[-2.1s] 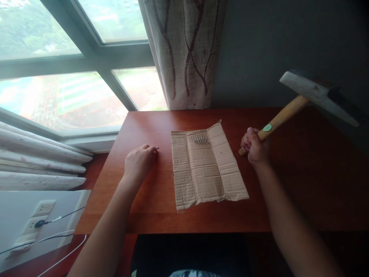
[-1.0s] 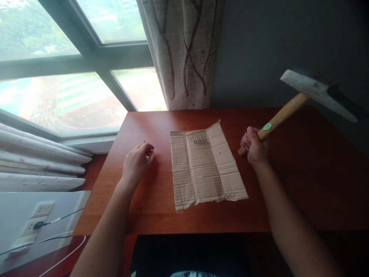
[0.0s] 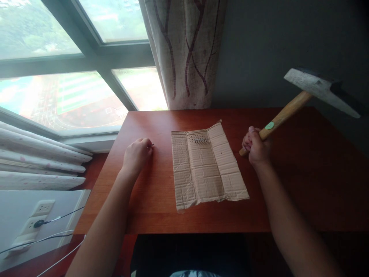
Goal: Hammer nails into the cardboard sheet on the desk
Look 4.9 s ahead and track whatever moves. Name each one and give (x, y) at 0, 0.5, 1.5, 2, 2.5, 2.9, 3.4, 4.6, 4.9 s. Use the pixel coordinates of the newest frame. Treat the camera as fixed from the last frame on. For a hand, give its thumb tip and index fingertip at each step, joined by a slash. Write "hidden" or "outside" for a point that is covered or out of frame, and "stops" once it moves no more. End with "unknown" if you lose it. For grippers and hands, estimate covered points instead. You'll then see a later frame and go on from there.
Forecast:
wooden-handled hammer: (294, 105) (293, 106) (290, 106) (292, 106) (289, 106) (288, 106) hidden (226, 130) (225, 131)
small metal nail: (153, 146) (155, 135) (191, 135) (191, 135) (192, 136) stops
left hand: (150, 148)/(151, 148) (155, 138)/(155, 137) (190, 139)/(191, 138) (191, 139)/(191, 139) stops

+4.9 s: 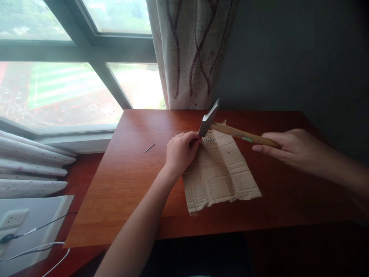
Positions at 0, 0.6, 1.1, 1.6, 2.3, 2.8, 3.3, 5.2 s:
wooden-handled hammer: (234, 132) (237, 132) (234, 134) (231, 135) (231, 137) (229, 138) (234, 136) (243, 120)
left hand: (199, 140)/(200, 140) (200, 144)/(200, 137) (203, 150)/(198, 140) stops
right hand: (254, 149)/(274, 154) (256, 151)/(271, 156) (254, 153)/(267, 158) (250, 154)/(265, 159) (249, 155)/(264, 160) (248, 155)/(264, 161) (252, 154)/(266, 160) (252, 142)/(267, 151)

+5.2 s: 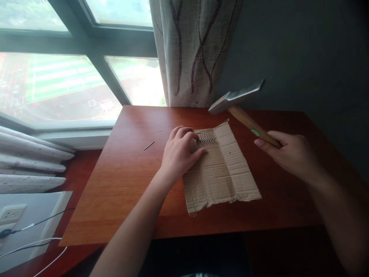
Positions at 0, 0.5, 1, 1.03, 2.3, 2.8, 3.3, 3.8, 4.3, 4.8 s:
wooden-handled hammer: (245, 119) (281, 103) (298, 113) (299, 113) (297, 115) (295, 115) (295, 115) (293, 116) (292, 116) (287, 118)
small metal nail: (149, 145) (149, 145) hidden hidden (198, 134) stops
left hand: (203, 149)/(199, 142) (187, 132)/(190, 128) (163, 130)/(163, 129) (161, 132)/(161, 131) (194, 138)/(194, 136) (196, 138)/(195, 136) stops
right hand: (254, 142)/(269, 151) (254, 122)/(254, 138) (258, 127)/(256, 142) (258, 127)/(257, 142) (256, 128)/(255, 143) (254, 129)/(255, 144) (254, 129)/(255, 144) (254, 129)/(254, 143) (252, 129)/(254, 143) (249, 131)/(252, 144)

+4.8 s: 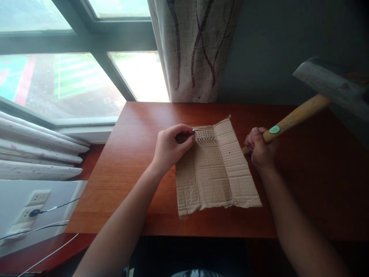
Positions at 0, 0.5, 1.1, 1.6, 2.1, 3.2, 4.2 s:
wooden-handled hammer: (301, 113) (298, 114) (294, 116) (282, 109) (240, 127) (232, 129) (238, 131)
left hand: (192, 137)/(193, 135) (193, 138)/(193, 136) (194, 138)/(193, 137) (194, 138)/(195, 137) (195, 138)/(196, 137) (194, 139)/(195, 138) (204, 160)/(206, 160)
right hand: (253, 129)/(256, 144) (252, 129)/(256, 144) (251, 130)/(256, 144) (249, 132)/(252, 139) (267, 145)/(286, 155) (259, 145)/(278, 155) (263, 148)/(286, 160)

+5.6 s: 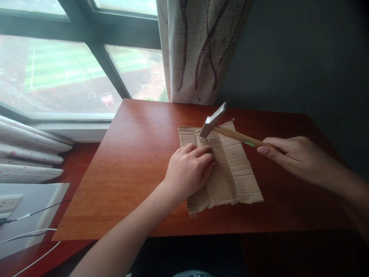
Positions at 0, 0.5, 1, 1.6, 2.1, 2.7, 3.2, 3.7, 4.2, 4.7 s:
wooden-handled hammer: (235, 135) (243, 130) (246, 133) (240, 137) (249, 135) (258, 133) (260, 141) (262, 149) (244, 146) (243, 146)
left hand: (213, 162)/(212, 162) (213, 162)/(213, 161) (212, 161)/(213, 160) (212, 161)/(213, 160) (212, 161)/(213, 160) (210, 160)/(212, 159) (201, 152)/(209, 146) (185, 155)/(181, 145) (182, 155)/(183, 150) (182, 155)/(182, 150)
right hand: (256, 151)/(274, 160) (262, 147)/(280, 158) (265, 151)/(275, 161) (262, 153)/(275, 163) unknown

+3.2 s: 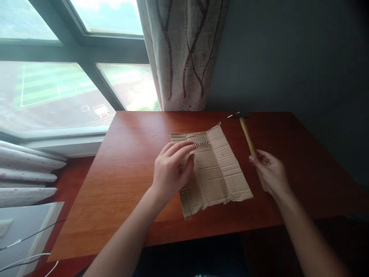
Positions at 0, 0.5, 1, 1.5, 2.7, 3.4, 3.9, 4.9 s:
wooden-handled hammer: (249, 141) (252, 148) (235, 147) (235, 147) (238, 159) stops
brown cardboard sheet: (209, 168) (209, 168) (209, 168) (209, 168) (208, 168) (267, 141) stops
left hand: (191, 157)/(198, 151) (178, 161)/(174, 152) (175, 161)/(176, 156) (175, 162)/(175, 156) (195, 165)/(192, 160) (253, 139)/(247, 135) (258, 136)/(249, 133) (190, 143)/(194, 144)
right hand: (249, 157)/(253, 151) (258, 169)/(260, 163) (243, 162)/(243, 157) (243, 161)/(242, 154) (221, 159)/(214, 152) unknown

